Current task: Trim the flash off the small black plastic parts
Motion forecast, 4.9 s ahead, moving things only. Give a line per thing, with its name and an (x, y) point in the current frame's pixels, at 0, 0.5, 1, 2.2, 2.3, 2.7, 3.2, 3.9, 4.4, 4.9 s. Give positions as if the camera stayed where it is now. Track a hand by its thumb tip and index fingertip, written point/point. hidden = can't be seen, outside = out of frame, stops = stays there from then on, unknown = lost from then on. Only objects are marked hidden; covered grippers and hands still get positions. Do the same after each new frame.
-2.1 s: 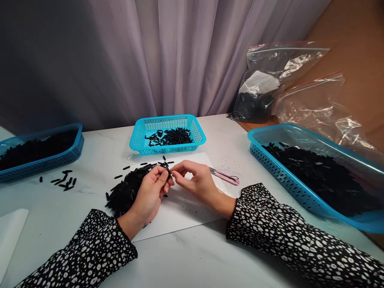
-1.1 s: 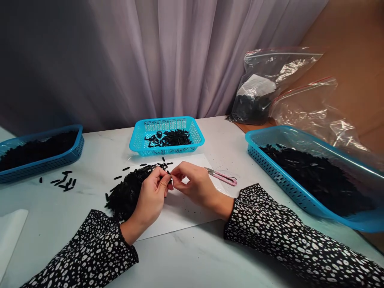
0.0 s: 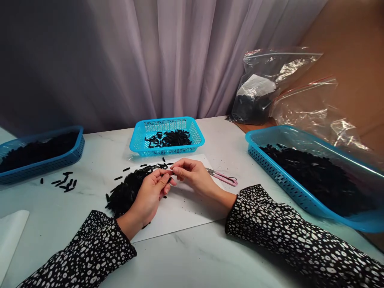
left hand: (175, 172)/(173, 175) (169, 171)/(169, 166) (170, 170)/(168, 166) (176, 173)/(173, 175) (177, 174)/(176, 173) (175, 174)/(170, 177) stops
right hand: (171, 170)/(172, 171) (180, 165)/(181, 165) (171, 167)/(169, 172) (173, 167)/(169, 170) (173, 166)/(170, 171) (173, 173)/(171, 175) (172, 174)/(172, 180) (177, 169)/(177, 173) (174, 173)/(172, 178) (177, 170)/(178, 174)

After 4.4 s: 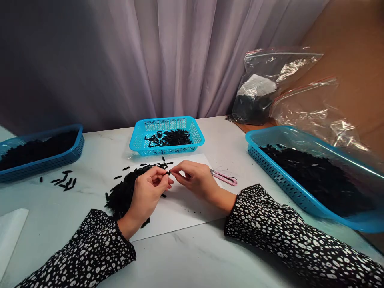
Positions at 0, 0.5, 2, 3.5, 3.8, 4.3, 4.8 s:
small black plastic part: hidden hidden hidden (180, 157) (181, 158) (177, 165) (179, 164)
left hand: (172, 174)/(168, 177) (173, 174)/(170, 177) (172, 174)/(172, 166) (165, 168)/(171, 174) (167, 165)/(172, 164) (180, 169)/(176, 162) (171, 170)/(176, 166)
right hand: (173, 172)/(171, 178) (176, 169)/(177, 173) (184, 174)/(177, 167) (183, 155)/(178, 159) (184, 154)/(182, 160) (177, 162)/(182, 169) (181, 159)/(182, 165)

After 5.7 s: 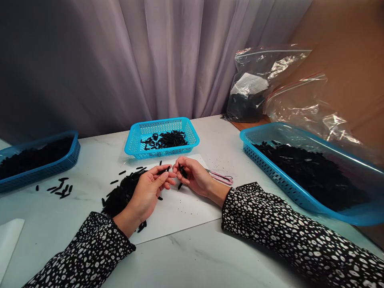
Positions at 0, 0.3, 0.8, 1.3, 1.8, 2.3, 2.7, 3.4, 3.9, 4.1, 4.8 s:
small black plastic part: (180, 186) (180, 186) (180, 186) (181, 184) (167, 169) (169, 167) (172, 167) hidden hidden hidden hidden
small black plastic part: hidden hidden hidden hidden hidden hidden (163, 170) (170, 169) (172, 163) (171, 167) (168, 170)
left hand: (173, 172)/(171, 167) (176, 175)/(169, 174) (167, 172)/(169, 170) (181, 187)/(179, 188) (170, 167)/(165, 171) (168, 169)/(165, 168) (170, 173)/(167, 165) (171, 173)/(166, 168) (166, 173)/(165, 164) (167, 169)/(164, 163) (169, 169)/(166, 168)
right hand: (177, 161)/(178, 168) (170, 165)/(174, 173) (173, 163)/(173, 169) (178, 158)/(178, 164) (178, 160)/(180, 162) (172, 164)/(174, 168) (174, 166)/(172, 164) (172, 164)/(175, 171) (174, 163)/(172, 166) (174, 163)/(172, 166) (169, 166)/(170, 168)

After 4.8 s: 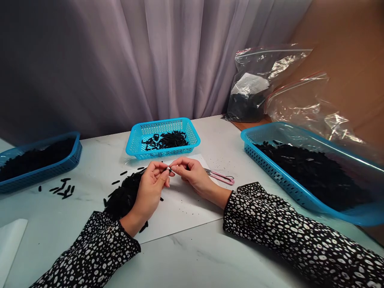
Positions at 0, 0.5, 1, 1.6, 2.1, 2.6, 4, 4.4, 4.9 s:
small black plastic part: (169, 170) (168, 172) (170, 172) (167, 169) (169, 169) (169, 171) (163, 180) (170, 164) (169, 167)
left hand: (171, 169)/(167, 168) (167, 172)/(167, 172) (169, 171)/(169, 172) (171, 169)/(166, 169) (171, 169)/(166, 169) (173, 173)/(166, 169) (156, 167)/(156, 159) (167, 180)/(166, 180) (159, 177)/(161, 180)
right hand: (170, 166)/(172, 168) (170, 172)/(171, 175) (172, 174)/(174, 174) (169, 166)/(177, 173) (170, 163)/(176, 170) (169, 167)/(173, 173) (162, 178)/(168, 181) (172, 164)/(176, 167) (171, 169)/(173, 166)

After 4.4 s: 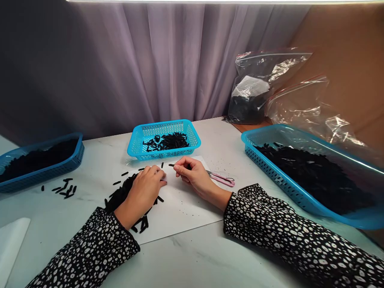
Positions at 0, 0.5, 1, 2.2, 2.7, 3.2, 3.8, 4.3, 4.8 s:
left hand: (168, 181)/(167, 181) (160, 177)/(162, 181) (171, 168)/(169, 169) (172, 168)/(168, 168) (168, 167)/(167, 163) (170, 168)/(164, 171) (169, 167)/(163, 171) (169, 168)/(164, 165) (167, 170)/(161, 170)
right hand: (173, 165)/(177, 168) (171, 170)/(174, 167) (172, 170)/(173, 169) (173, 166)/(174, 168) (174, 166)/(173, 166) (174, 165)/(174, 166) (171, 167)/(172, 169) (279, 133)/(277, 132) (167, 157)/(167, 167)

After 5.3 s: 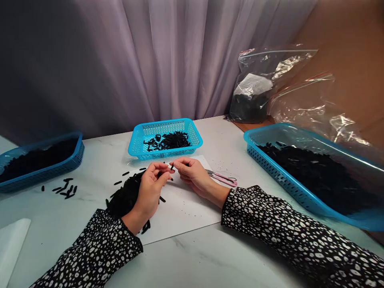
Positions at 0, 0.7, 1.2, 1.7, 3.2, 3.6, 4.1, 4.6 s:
small black plastic part: hidden (165, 167) (169, 168) (172, 168) (174, 168) hidden hidden hidden
small black plastic part: hidden hidden hidden hidden hidden (170, 172) (169, 167) (175, 167)
left hand: (172, 173)/(167, 168) (171, 168)/(171, 160) (173, 171)/(172, 159) (175, 170)/(167, 167) (171, 180)/(175, 185) (167, 175)/(170, 174) (170, 169)/(163, 164) (162, 167)/(170, 166)
right hand: (173, 162)/(172, 167) (177, 161)/(172, 163) (179, 156)/(185, 168) (172, 164)/(174, 169) (175, 163)/(175, 167) (178, 163)/(173, 165) (176, 159)/(177, 168) (176, 161)/(174, 164)

